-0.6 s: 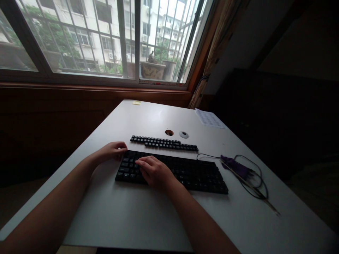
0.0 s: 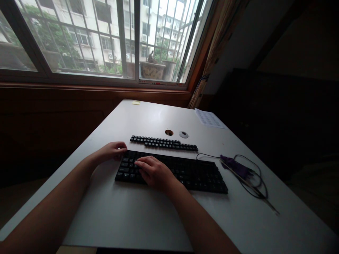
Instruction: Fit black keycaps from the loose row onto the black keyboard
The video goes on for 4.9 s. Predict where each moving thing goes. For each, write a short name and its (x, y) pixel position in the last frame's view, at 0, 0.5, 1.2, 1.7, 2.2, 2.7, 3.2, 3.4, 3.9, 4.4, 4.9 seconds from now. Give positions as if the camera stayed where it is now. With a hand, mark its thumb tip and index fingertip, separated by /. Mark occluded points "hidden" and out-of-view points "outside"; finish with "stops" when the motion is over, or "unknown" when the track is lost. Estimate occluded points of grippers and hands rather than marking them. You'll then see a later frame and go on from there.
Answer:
black keycap: (146, 145) (146, 145) (146, 145) (145, 146) (143, 145) (143, 146) (143, 146) (144, 147) (144, 147) (144, 148) (148, 159)
right hand: (140, 171)/(133, 165) (148, 160)/(140, 154) (148, 148)/(146, 142) (146, 149)/(144, 145) (146, 151)/(140, 146) (145, 152)/(140, 149) (145, 152)/(141, 151) (145, 152)/(140, 151) (146, 152)/(140, 151) (147, 150)/(141, 149) (151, 158)/(142, 161)

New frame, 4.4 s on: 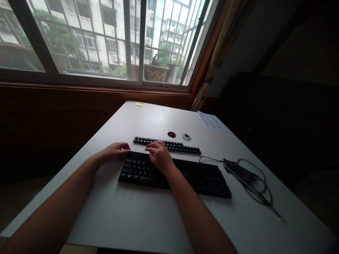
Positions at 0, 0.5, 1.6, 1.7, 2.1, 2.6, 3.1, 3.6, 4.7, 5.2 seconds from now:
black keycap: (147, 149) (151, 160) (148, 163) (148, 163) (148, 163) hidden hidden hidden hidden hidden
right hand: (150, 151)/(144, 150) (154, 159)/(146, 162) (150, 164)/(147, 163) (151, 164)/(147, 163) (150, 165)/(147, 164) (151, 158)/(147, 155) (147, 161)/(148, 153) (147, 161)/(146, 153) (149, 161)/(146, 150) (149, 161)/(146, 150)

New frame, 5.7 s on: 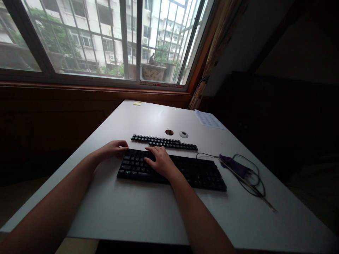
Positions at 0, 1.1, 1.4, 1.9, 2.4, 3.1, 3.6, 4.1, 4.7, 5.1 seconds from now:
black keycap: (150, 144) (150, 144) (150, 144) hidden hidden (148, 146) (147, 146) (149, 147) (150, 157) (151, 157)
right hand: (145, 159)/(145, 149) (142, 157)/(146, 146) (142, 158)/(146, 147) (143, 156)/(145, 146) (141, 155)/(144, 145) (141, 156)/(145, 148) (141, 156)/(144, 148) (146, 154)/(146, 149) (155, 158)/(150, 160) (153, 161)/(148, 157)

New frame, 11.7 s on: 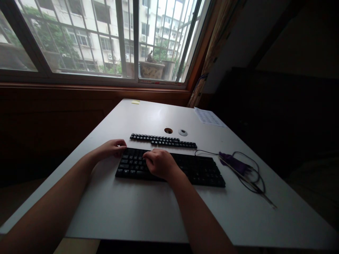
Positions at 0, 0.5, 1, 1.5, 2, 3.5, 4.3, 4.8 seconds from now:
black keycap: (153, 143) (153, 143) (153, 143) (152, 143) (152, 143) (149, 145) (151, 147) (153, 158)
right hand: (147, 159)/(144, 161) (147, 159)/(145, 160) (147, 158)/(144, 160) (157, 148)/(151, 143) (154, 148)/(151, 141) (153, 152)/(147, 149) (152, 150)/(148, 149) (156, 160)/(153, 161)

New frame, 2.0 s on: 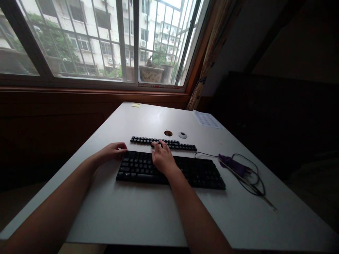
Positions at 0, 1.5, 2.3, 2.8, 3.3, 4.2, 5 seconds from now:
black keycap: (153, 146) (149, 148) (151, 150) (154, 161) stops
right hand: (154, 151)/(151, 143) (153, 155)/(147, 152) (152, 153)/(148, 152) (156, 162)/(153, 164) (156, 163)/(152, 159) (154, 162)/(152, 161) (153, 164)/(152, 163)

